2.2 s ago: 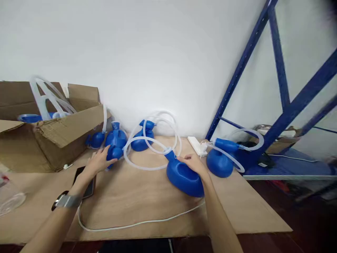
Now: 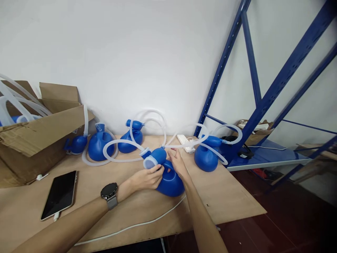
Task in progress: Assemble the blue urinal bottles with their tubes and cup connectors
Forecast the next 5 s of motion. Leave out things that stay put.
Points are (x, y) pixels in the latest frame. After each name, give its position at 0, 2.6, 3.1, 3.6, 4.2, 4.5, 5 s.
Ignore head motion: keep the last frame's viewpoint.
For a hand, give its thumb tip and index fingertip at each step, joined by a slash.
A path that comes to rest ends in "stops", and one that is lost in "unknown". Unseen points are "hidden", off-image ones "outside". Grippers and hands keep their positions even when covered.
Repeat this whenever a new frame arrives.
blue urinal bottle: (170, 181) (171, 149) stops
blue cup connector: (155, 158) (170, 138) stops
translucent tube: (118, 143) (134, 137) stops
blue urinal bottle: (206, 158) (206, 158) (215, 152) (194, 174) (182, 162) (170, 167) (131, 170)
blue cup connector with handle: (212, 141) (208, 138) (233, 131) (267, 158) (209, 165) (203, 164) (206, 156)
translucent tube: (235, 138) (235, 138) (275, 145) (235, 187) (223, 187) (215, 186) (164, 170)
translucent cup lid: hidden (203, 135) (227, 125) (277, 149) (207, 149) (205, 151) (209, 137)
right hand: (168, 150)/(169, 146) (207, 147)/(213, 135) (226, 138)/(240, 131) (249, 157)/(270, 159) (204, 165)/(207, 157) (198, 165)/(205, 158) (202, 162)/(210, 149)

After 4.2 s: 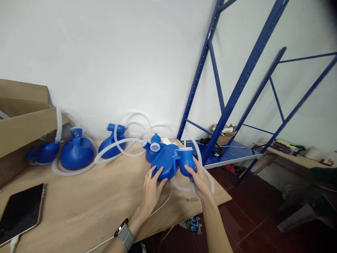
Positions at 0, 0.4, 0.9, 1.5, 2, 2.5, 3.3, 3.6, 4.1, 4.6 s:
blue urinal bottle: (165, 162) (154, 167) (114, 174) (118, 177) (122, 176) (109, 185) (107, 186) stops
blue cup connector with handle: (186, 162) (179, 162) (170, 152) (137, 163) (154, 158) (145, 167) (176, 173) (183, 170) (172, 171) (167, 176)
translucent tube: (197, 179) (193, 179) (151, 169) (184, 157) (183, 157) (172, 159) (166, 170) (163, 169) (158, 172) (158, 175)
translucent cup lid: (186, 149) (178, 151) (157, 136) (125, 152) (152, 146) (144, 156) (169, 163) (181, 162) (168, 167) (162, 176)
left hand: (163, 177)/(163, 166) (146, 177)/(146, 170) (94, 176)/(94, 178) (94, 168)/(92, 174) (142, 163)/(142, 161) (133, 169)/(127, 168) (128, 171)/(124, 175) (129, 174)/(126, 173) (128, 167)/(127, 166) (131, 170)/(127, 165)
right hand: (183, 163)/(187, 156) (179, 163)/(185, 157) (180, 159)/(188, 148) (141, 173)/(151, 155) (155, 164)/(160, 152) (146, 180)/(151, 159) (181, 182)/(186, 167) (184, 176)/(198, 163) (173, 177)/(184, 163) (181, 188)/(189, 171)

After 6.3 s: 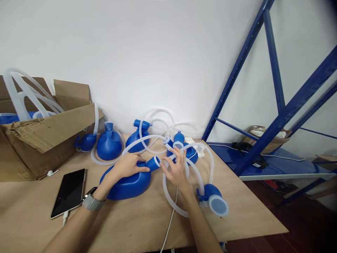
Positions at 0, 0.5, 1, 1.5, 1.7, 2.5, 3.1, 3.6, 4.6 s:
translucent tube: (190, 177) (183, 176) (183, 174) (183, 174) (183, 174) (184, 171) (184, 171) (179, 171) (171, 170)
right hand: (162, 162)/(162, 158) (152, 164)/(159, 165) (151, 157)/(160, 165) stops

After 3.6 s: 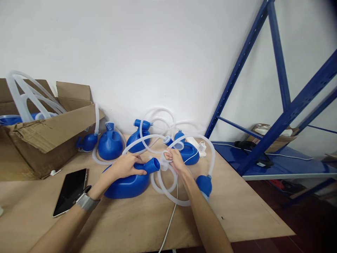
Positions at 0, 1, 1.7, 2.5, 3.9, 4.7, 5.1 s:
blue urinal bottle: (126, 182) (127, 182) (121, 177) (117, 176) stops
blue cup connector with handle: (204, 186) (204, 186) (208, 187) (197, 207) (182, 211) (183, 203) (200, 197)
translucent tube: (179, 171) (172, 170) (172, 168) (180, 162) (181, 168) (184, 169) (187, 172)
translucent cup lid: (204, 196) hidden (206, 195) (175, 199) (163, 199) (141, 197) (129, 193)
left hand: (147, 171)/(146, 165) (147, 170)/(146, 163) (141, 162)/(141, 152) (175, 203)/(177, 186) (169, 199)/(157, 202) (165, 194)/(166, 185) (152, 185)/(150, 187)

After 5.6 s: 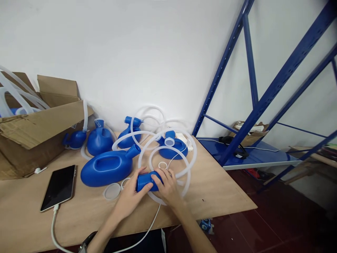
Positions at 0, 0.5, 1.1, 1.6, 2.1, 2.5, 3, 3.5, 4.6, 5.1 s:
blue cup connector with handle: (149, 182) (143, 185) (140, 189) (143, 185) (148, 180) (150, 178) (149, 182) (143, 171) (130, 186) (96, 206)
translucent tube: (168, 162) (170, 163) (164, 162) (166, 165) (167, 165) (167, 162) (168, 157) (169, 160) (173, 173) (173, 173)
left hand: (147, 179)/(145, 167) (133, 172)/(136, 175) (132, 173)/(134, 178) (134, 171)/(136, 177) (138, 181)/(139, 176) (143, 178)/(142, 173) (140, 169)/(142, 176) (137, 176)/(140, 169) (112, 176)/(119, 176) (78, 189)/(86, 194)
right hand: (152, 183)/(151, 173) (164, 186)/(160, 177) (162, 181)/(154, 178) (162, 180)/(157, 187) (167, 175)/(164, 181) (175, 165)/(171, 162) (188, 155)/(178, 163) (195, 155)/(187, 160) (158, 201)/(162, 175) (127, 189)/(130, 168)

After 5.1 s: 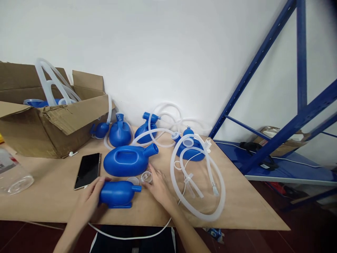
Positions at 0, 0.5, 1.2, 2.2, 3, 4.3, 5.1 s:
blue cup connector with handle: (117, 193) (136, 194) (148, 192) (148, 192) (148, 192) (168, 188) (154, 193)
small clear valve insert: (147, 177) (160, 146) (155, 148) stops
white ring: (178, 165) (178, 165) (178, 165) (178, 165) hidden (185, 172) (171, 187)
left hand: (104, 176)/(109, 181) (125, 171)/(127, 176) (144, 160)/(138, 148) (144, 158)/(134, 146) (138, 155)/(133, 147) (158, 200)/(145, 175) (157, 195)/(149, 169)
right hand: (144, 183)/(147, 163) (160, 147)/(160, 141) (145, 152)/(149, 143) (146, 155)/(151, 140) (172, 167)/(170, 163) (185, 175)/(179, 166) (162, 190)/(164, 171)

